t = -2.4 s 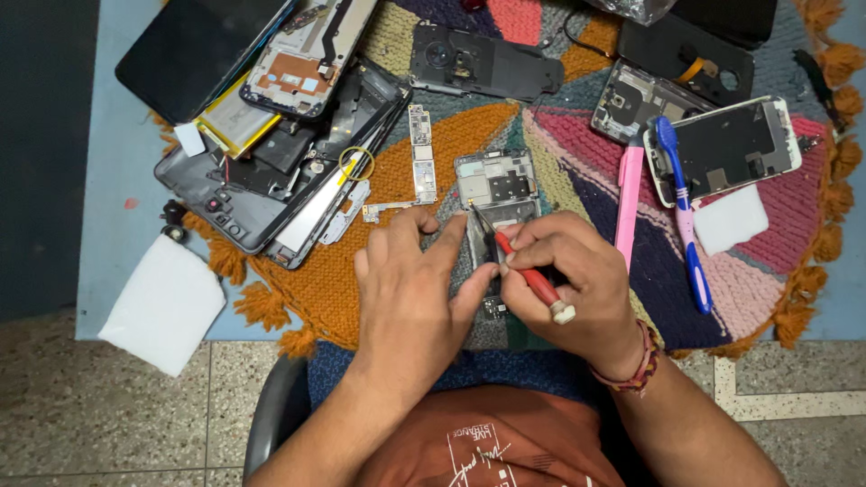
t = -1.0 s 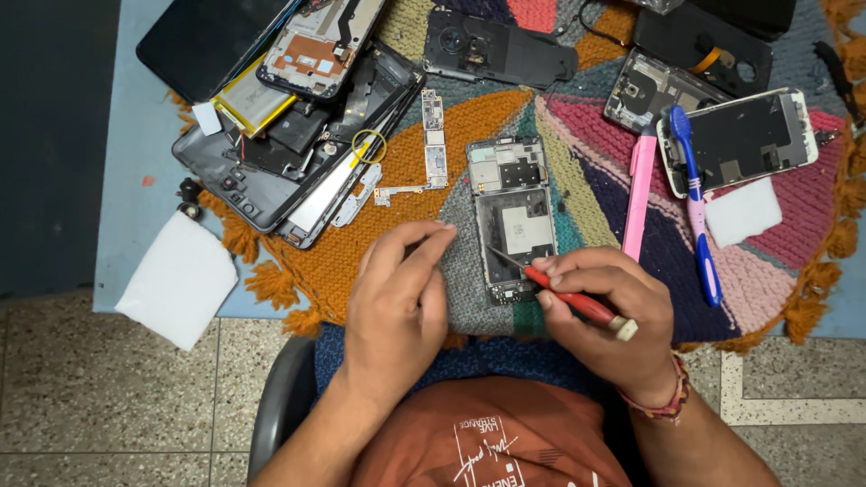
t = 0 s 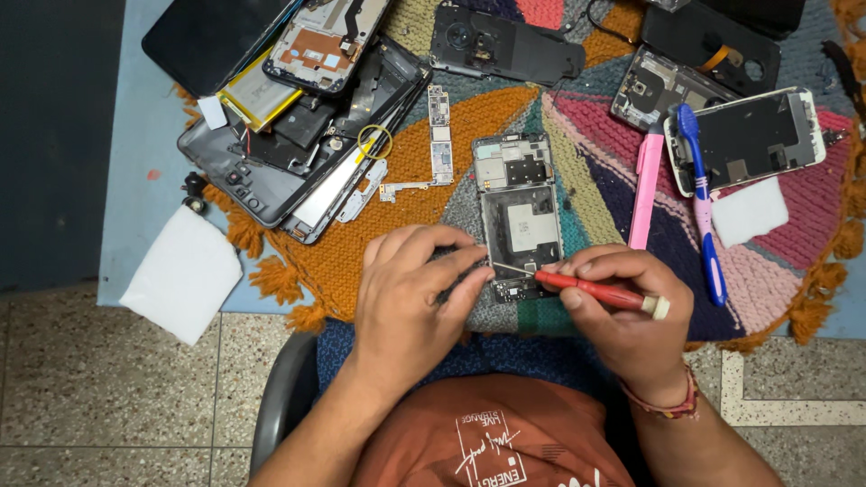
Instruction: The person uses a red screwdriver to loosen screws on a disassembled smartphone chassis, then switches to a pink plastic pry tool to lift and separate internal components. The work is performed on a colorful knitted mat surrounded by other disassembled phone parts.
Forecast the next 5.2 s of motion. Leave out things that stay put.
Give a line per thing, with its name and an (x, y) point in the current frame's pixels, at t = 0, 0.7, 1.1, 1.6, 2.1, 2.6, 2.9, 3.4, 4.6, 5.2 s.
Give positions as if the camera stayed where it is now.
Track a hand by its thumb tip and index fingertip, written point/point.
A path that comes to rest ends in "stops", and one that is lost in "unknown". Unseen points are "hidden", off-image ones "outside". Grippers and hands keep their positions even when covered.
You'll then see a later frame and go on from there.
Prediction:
red screwdriver: (589, 288) (585, 286) (584, 285) (622, 264) (625, 256) (623, 263) (628, 262) (642, 260) stops
left hand: (487, 278)/(480, 253) (480, 276)/(482, 259) (479, 275)/(481, 258) (474, 265)/(474, 248) (408, 262)/(419, 230) (426, 251)/(421, 229) (435, 235)/(424, 228) (429, 244)/(423, 236) (460, 242)/(465, 223) (480, 244)/(477, 247)
right hand: (567, 287)/(586, 273) (566, 285)/(582, 273) (563, 284)/(580, 271) (604, 268)/(645, 249) (620, 267)/(661, 246) (621, 270)/(662, 246) (625, 272)/(666, 252) (639, 270)/(678, 249) stops

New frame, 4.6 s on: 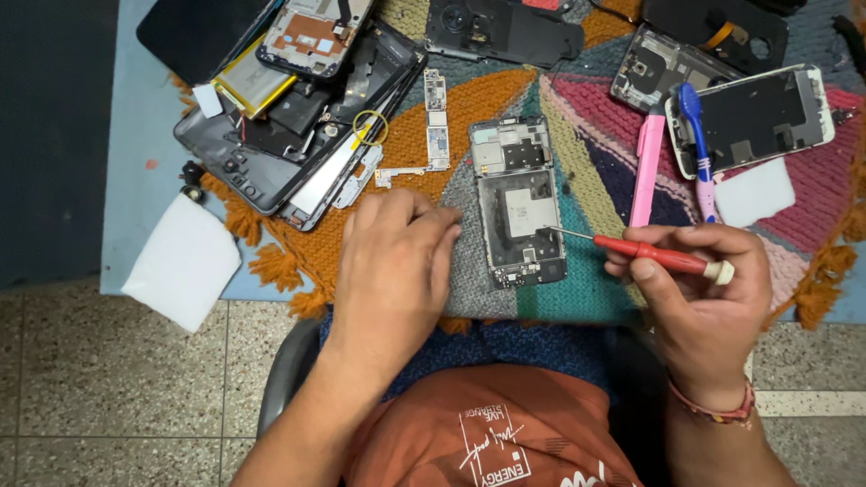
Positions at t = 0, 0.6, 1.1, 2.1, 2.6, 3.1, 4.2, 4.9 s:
red screwdriver: (645, 252) (642, 252) (643, 250) (624, 247) (626, 248) (621, 246) (630, 247) (601, 233)
left hand: (449, 234)/(454, 214) (470, 236)/(468, 239) (489, 234)/(478, 220) (494, 255)/(485, 236) (444, 254)/(457, 232) (415, 279)/(421, 262) (486, 267)/(507, 238) (493, 296)/(485, 265)
right hand: (644, 258)/(683, 240) (641, 263)/(680, 241) (642, 259)/(682, 239) (621, 258)/(656, 231) (624, 258)/(668, 231) (620, 256)/(663, 230) (627, 254)/(679, 225) (598, 241)/(645, 209)

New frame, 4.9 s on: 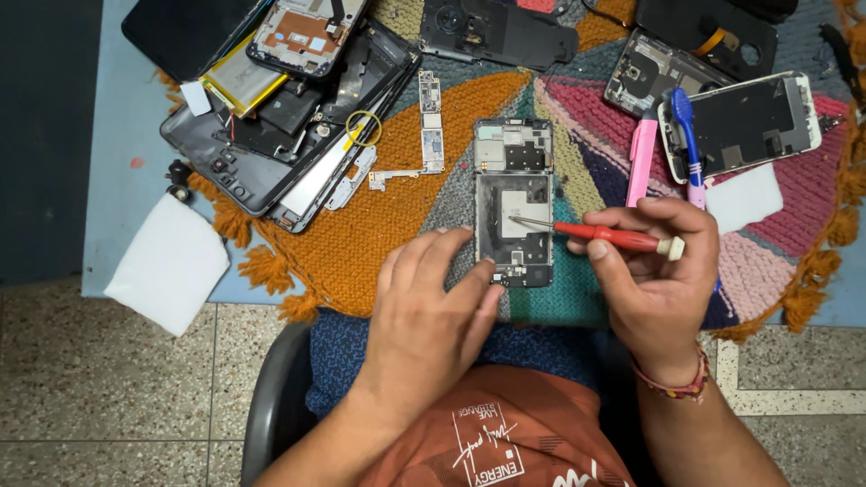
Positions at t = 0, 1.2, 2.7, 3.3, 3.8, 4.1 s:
red screwdriver: (602, 234) (605, 259) (606, 261) (605, 260) (588, 259) (587, 253)
left hand: (496, 296)/(488, 265) (507, 270)/(502, 238) (503, 272)/(504, 256) (501, 277)/(493, 242) (500, 305)/(492, 281) (500, 302)/(491, 282)
right hand: (599, 242)/(646, 210) (613, 264)/(647, 239) (607, 264)/(645, 239) (611, 262)/(649, 238) (593, 253)/(629, 237) (594, 244)/(628, 230)

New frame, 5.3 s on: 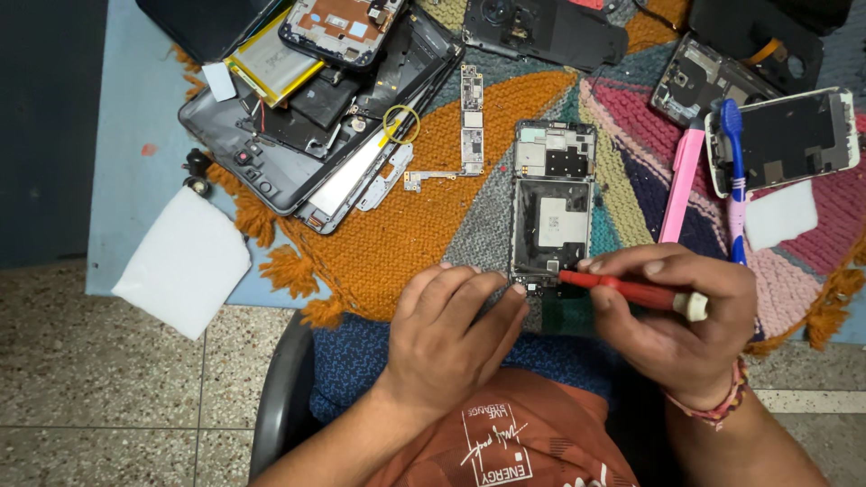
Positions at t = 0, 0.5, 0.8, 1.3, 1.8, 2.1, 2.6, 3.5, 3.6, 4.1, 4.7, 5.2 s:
red screwdriver: (616, 288) (611, 285) (609, 285) (571, 276) (549, 263) (528, 267) hidden hidden hidden (531, 262) (553, 257) hidden
right hand: (599, 287)/(664, 266) (594, 288)/(651, 264) (591, 287)/(647, 261) (593, 313)/(609, 294) (551, 290)/(572, 257) (537, 298)/(569, 278) (546, 313)/(545, 279) (532, 300)/(575, 271) (536, 315)/(535, 268) (532, 297)/(569, 265) (548, 291)/(565, 250) (543, 308)/(564, 290)

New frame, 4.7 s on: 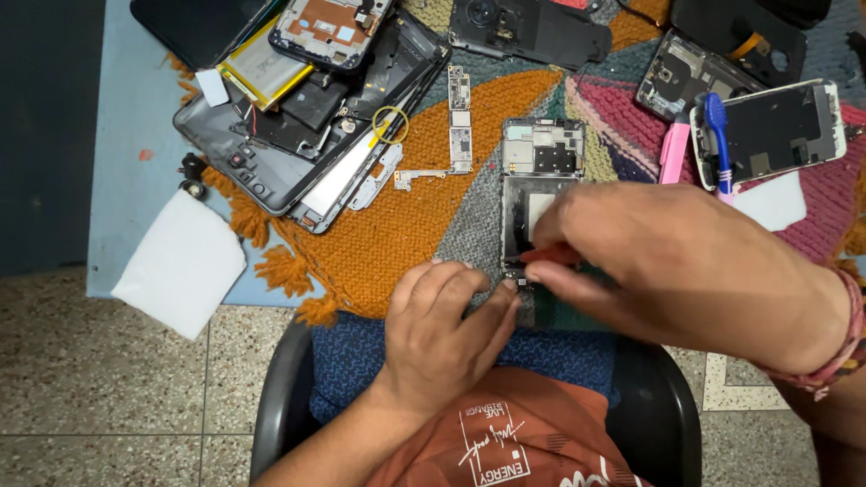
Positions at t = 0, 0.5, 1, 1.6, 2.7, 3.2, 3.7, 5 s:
right hand: (544, 288)/(559, 248) (540, 305)/(559, 287) (550, 306)/(558, 275) (554, 310)/(556, 279) (536, 300)/(565, 280) (528, 298)/(562, 280) (528, 295)/(554, 274) (531, 301)/(555, 282)

